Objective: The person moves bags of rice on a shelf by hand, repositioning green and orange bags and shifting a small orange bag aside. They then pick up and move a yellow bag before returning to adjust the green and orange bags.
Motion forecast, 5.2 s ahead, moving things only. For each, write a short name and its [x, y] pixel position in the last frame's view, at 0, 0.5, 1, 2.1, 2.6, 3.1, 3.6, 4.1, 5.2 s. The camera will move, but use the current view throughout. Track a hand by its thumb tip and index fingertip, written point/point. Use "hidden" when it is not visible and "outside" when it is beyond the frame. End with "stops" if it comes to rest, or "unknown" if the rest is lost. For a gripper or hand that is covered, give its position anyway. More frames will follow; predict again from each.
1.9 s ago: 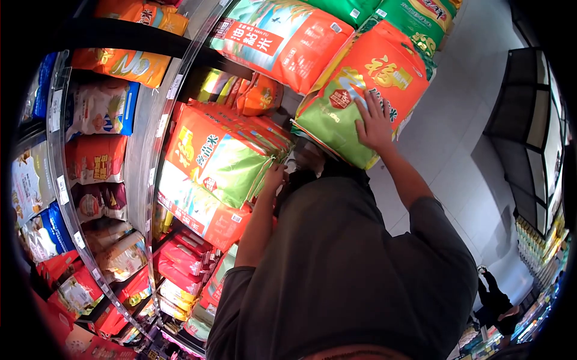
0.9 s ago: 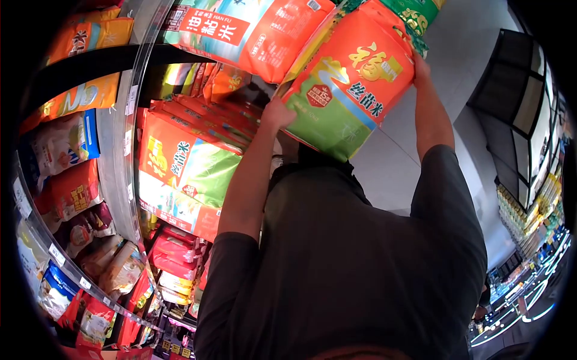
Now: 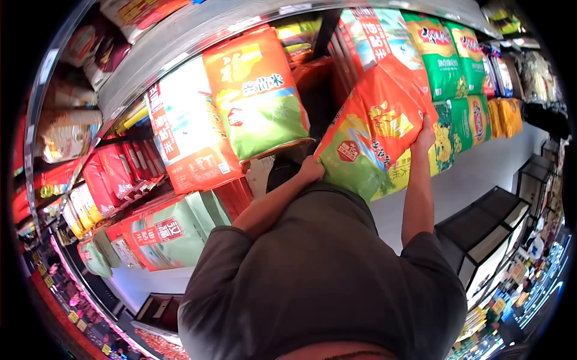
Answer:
orange and green rice bag: [377, 130] [259, 79] [248, 92] [248, 93] [247, 90] stops
left hand: [320, 167]/[322, 167] [244, 147]/[248, 141] [243, 153]/[244, 153] [239, 158]/[238, 148] [237, 159]/[239, 150] [269, 222]/[271, 223] [270, 216]/[273, 213] [281, 212]/[282, 210] outside
right hand: [427, 113]/[422, 113] [298, 15]/[296, 19] [293, 102]/[290, 108] [299, 111]/[297, 118] [303, 115]/[305, 116] [349, 166]/[351, 159] [379, 169]/[380, 167] [359, 192]/[356, 183] outside

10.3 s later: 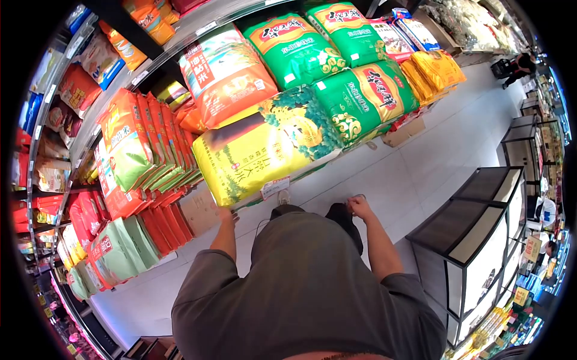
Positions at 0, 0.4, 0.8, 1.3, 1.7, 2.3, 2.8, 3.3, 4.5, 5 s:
left hand: [219, 201]/[229, 204] [262, 192]/[249, 187] [357, 154]/[355, 143] [338, 187]/[337, 191] [376, 130]/[375, 133] [394, 127]/[392, 127] [433, 113]/[428, 112] [442, 91]/[436, 85] [436, 94]/[427, 92] [442, 94]/[435, 97]
right hand: [350, 200]/[347, 198] [395, 217]/[394, 218] [414, 229]/[412, 231] [419, 179]/[417, 180] [439, 154]/[437, 155] [458, 97]/[457, 95] [460, 67]/[455, 64] [460, 66]/[456, 65] [466, 60]/[466, 58] [464, 70]/[464, 69]

